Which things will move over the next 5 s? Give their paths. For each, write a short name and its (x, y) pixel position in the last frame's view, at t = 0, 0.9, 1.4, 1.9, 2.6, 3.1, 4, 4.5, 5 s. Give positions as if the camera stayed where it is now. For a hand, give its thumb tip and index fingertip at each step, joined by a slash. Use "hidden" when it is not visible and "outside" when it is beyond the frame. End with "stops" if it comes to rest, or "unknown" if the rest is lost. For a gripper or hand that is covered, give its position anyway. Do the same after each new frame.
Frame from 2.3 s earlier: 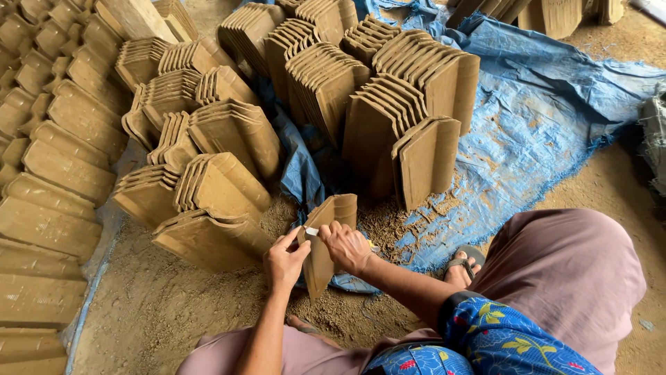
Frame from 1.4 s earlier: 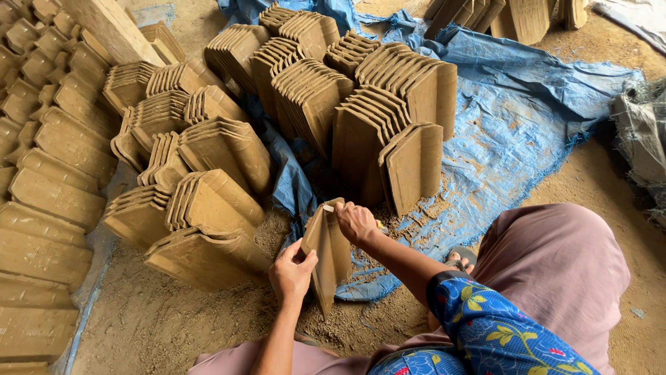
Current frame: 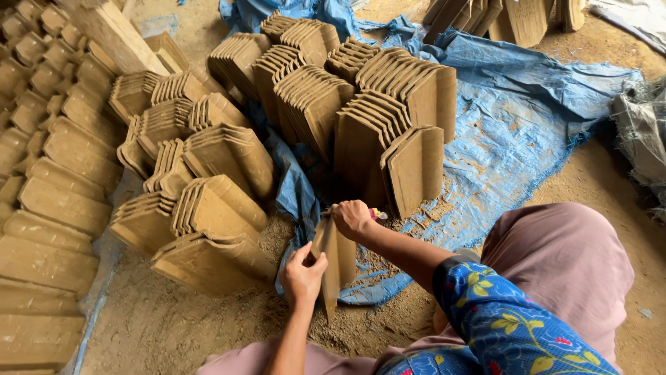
brown clay roof tile: (333, 258) (340, 254) (335, 255) (330, 251) (328, 248) (320, 253) (326, 267) stops
small trimming knife: (343, 213) (360, 207) (345, 219) (326, 238) (315, 259) (350, 216) (354, 254) stops
left hand: (323, 256)/(311, 244) (328, 258)/(318, 244) (322, 252)/(309, 241) (315, 251)/(304, 239) (301, 253)/(295, 241) (286, 249)/(284, 240) (340, 258)/(322, 255) stops
right hand: (339, 216)/(339, 216) (368, 209)/(364, 214) (345, 210)/(340, 226) (325, 230)/(331, 247) (307, 254)/(323, 270) (356, 223)/(354, 223) (361, 260)/(356, 264) (368, 256)/(363, 257) (361, 256)/(358, 264)

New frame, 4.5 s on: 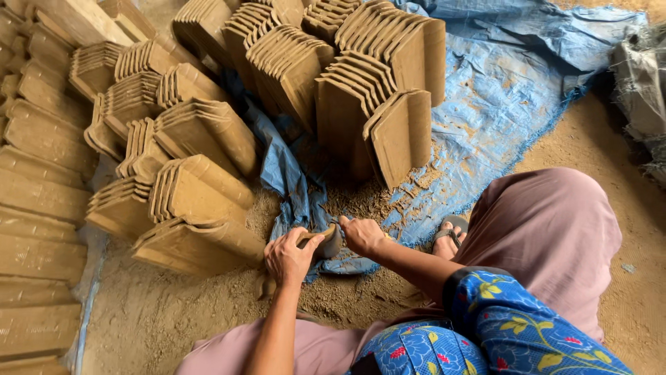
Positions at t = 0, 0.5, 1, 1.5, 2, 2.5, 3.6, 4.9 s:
brown clay roof tile: (310, 244) (312, 243) (310, 247) (297, 238) (300, 236) (295, 239) (296, 242) (301, 238)
small trimming knife: (340, 223) (338, 226) (377, 220) (332, 216) (331, 222) (342, 224) (311, 224) (369, 231)
left hand: (324, 239)/(305, 235) (322, 239)/(302, 231) (307, 242)/(303, 235) (310, 236)/(279, 220) (296, 235)/(268, 223) (283, 237)/(260, 228) (289, 239)/(261, 228) (294, 240)/(267, 226)
right hand: (353, 228)/(348, 230) (345, 229)/(343, 238) (375, 229)/(374, 229) (331, 224)/(334, 227) (336, 227)/(333, 230) (351, 228)/(346, 229) (313, 231)/(317, 232) (369, 230)/(372, 237)

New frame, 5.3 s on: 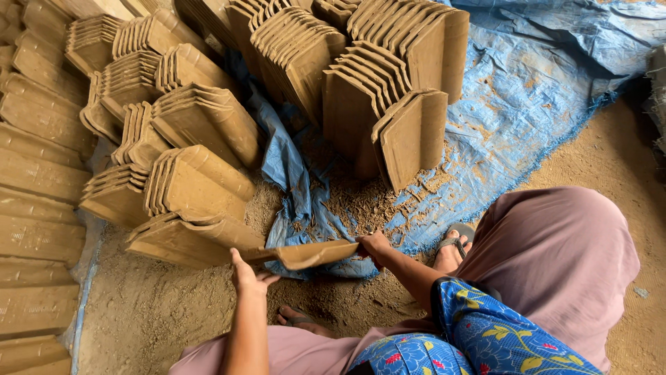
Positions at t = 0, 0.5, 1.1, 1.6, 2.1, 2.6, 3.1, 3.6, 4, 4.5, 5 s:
brown clay roof tile: (300, 255) (310, 243) (334, 225) (323, 231) (323, 231) (325, 230) (327, 230) (322, 233) (323, 231) (326, 229) (317, 235)
small trimming knife: (360, 243) (364, 241) (310, 236) (331, 219) (341, 212) (357, 202) (369, 193) (345, 213) (366, 198) stops
left hand: (232, 246)/(241, 259) (288, 257)/(273, 251) (310, 255)/(311, 259) (300, 265)/(301, 261) (299, 266)/(301, 261) (298, 267)/(297, 264) (300, 267)/(296, 267) (296, 268)/(291, 268) (295, 266)/(294, 264) (298, 263)/(297, 261) (289, 246)/(289, 253)
right hand: (357, 240)/(366, 243) (362, 246)/(361, 257) (322, 241)/(318, 242) (341, 220)/(337, 221) (348, 212)/(347, 214) (365, 203)/(362, 205) (372, 197)/(374, 201) (346, 216)/(351, 220) (374, 203)/(371, 202) (377, 197)/(373, 199) (370, 202)/(369, 208)

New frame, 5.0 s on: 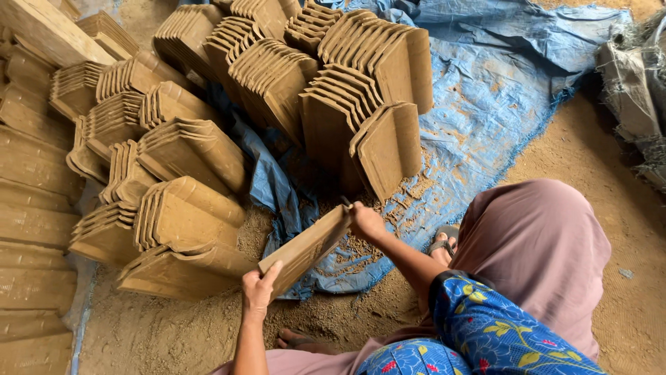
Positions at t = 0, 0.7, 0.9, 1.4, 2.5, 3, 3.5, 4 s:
brown clay roof tile: (306, 250) (286, 260) (282, 266) (279, 270) (283, 270) (310, 255) (368, 216) (397, 158)
small trimming knife: (351, 207) (352, 224) (358, 232) (338, 239) (343, 240) (289, 208) (364, 174) (396, 121)
left hand: (278, 264)/(280, 272) (238, 271)/(238, 278) (230, 278)/(230, 290) (228, 284)/(226, 295) (229, 283)/(228, 296) (283, 249)/(276, 224) (347, 229)/(349, 201) (379, 164)/(372, 141)
right hand: (355, 213)/(355, 218) (357, 226)/(358, 239) (360, 232)/(360, 242) (338, 243)/(339, 249) (348, 249)/(348, 256) (286, 209)/(280, 200) (371, 171)/(380, 176) (404, 127)/(404, 123)

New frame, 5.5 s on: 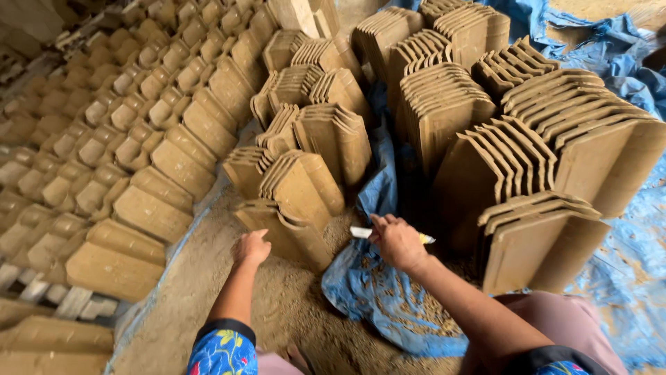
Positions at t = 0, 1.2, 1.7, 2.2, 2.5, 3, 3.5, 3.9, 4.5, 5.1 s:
small trimming knife: (377, 234) (304, 228) (391, 242) (411, 256) (400, 278) (396, 293) (407, 279) (405, 286) (445, 269) (457, 257)
brown clay roof tile: (285, 237) (265, 246) (356, 273) (370, 292) (377, 294) (397, 300) (397, 297) (397, 298) (406, 304) (409, 309)
left hand: (268, 242)/(267, 231) (233, 225)/(229, 220) (319, 256)/(315, 248) (340, 275)/(340, 268) (351, 287)/(352, 265) (380, 298)/(378, 274) (379, 294)/(377, 270) (379, 297)/(377, 273) (388, 309)/(386, 287) (399, 314)/(395, 293)
right hand: (377, 239)/(372, 216) (301, 236)/(305, 234) (383, 251)/(391, 251) (402, 262)/(412, 260) (395, 289)/(399, 284) (401, 304)/(402, 302) (418, 290)/(412, 288) (418, 297)/(410, 296) (453, 274)/(453, 272) (461, 257)/(460, 266)

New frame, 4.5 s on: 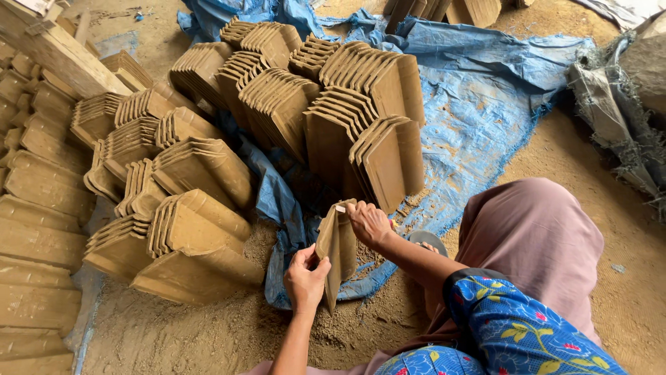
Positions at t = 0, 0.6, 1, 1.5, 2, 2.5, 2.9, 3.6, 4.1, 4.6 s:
small trimming knife: (349, 211) (351, 199) (330, 234) (342, 221) (345, 209) (345, 205) (335, 226) (333, 226) (349, 208) (356, 196)
right hand: (355, 211)/(354, 210) (354, 197)/(357, 204) (337, 235)/(339, 235) (353, 221)/(347, 222) (352, 209)/(352, 212) (350, 204)/(353, 211) (341, 231)/(342, 234) (342, 227)/(340, 229) (350, 208)/(356, 208) (361, 201)/(362, 205)

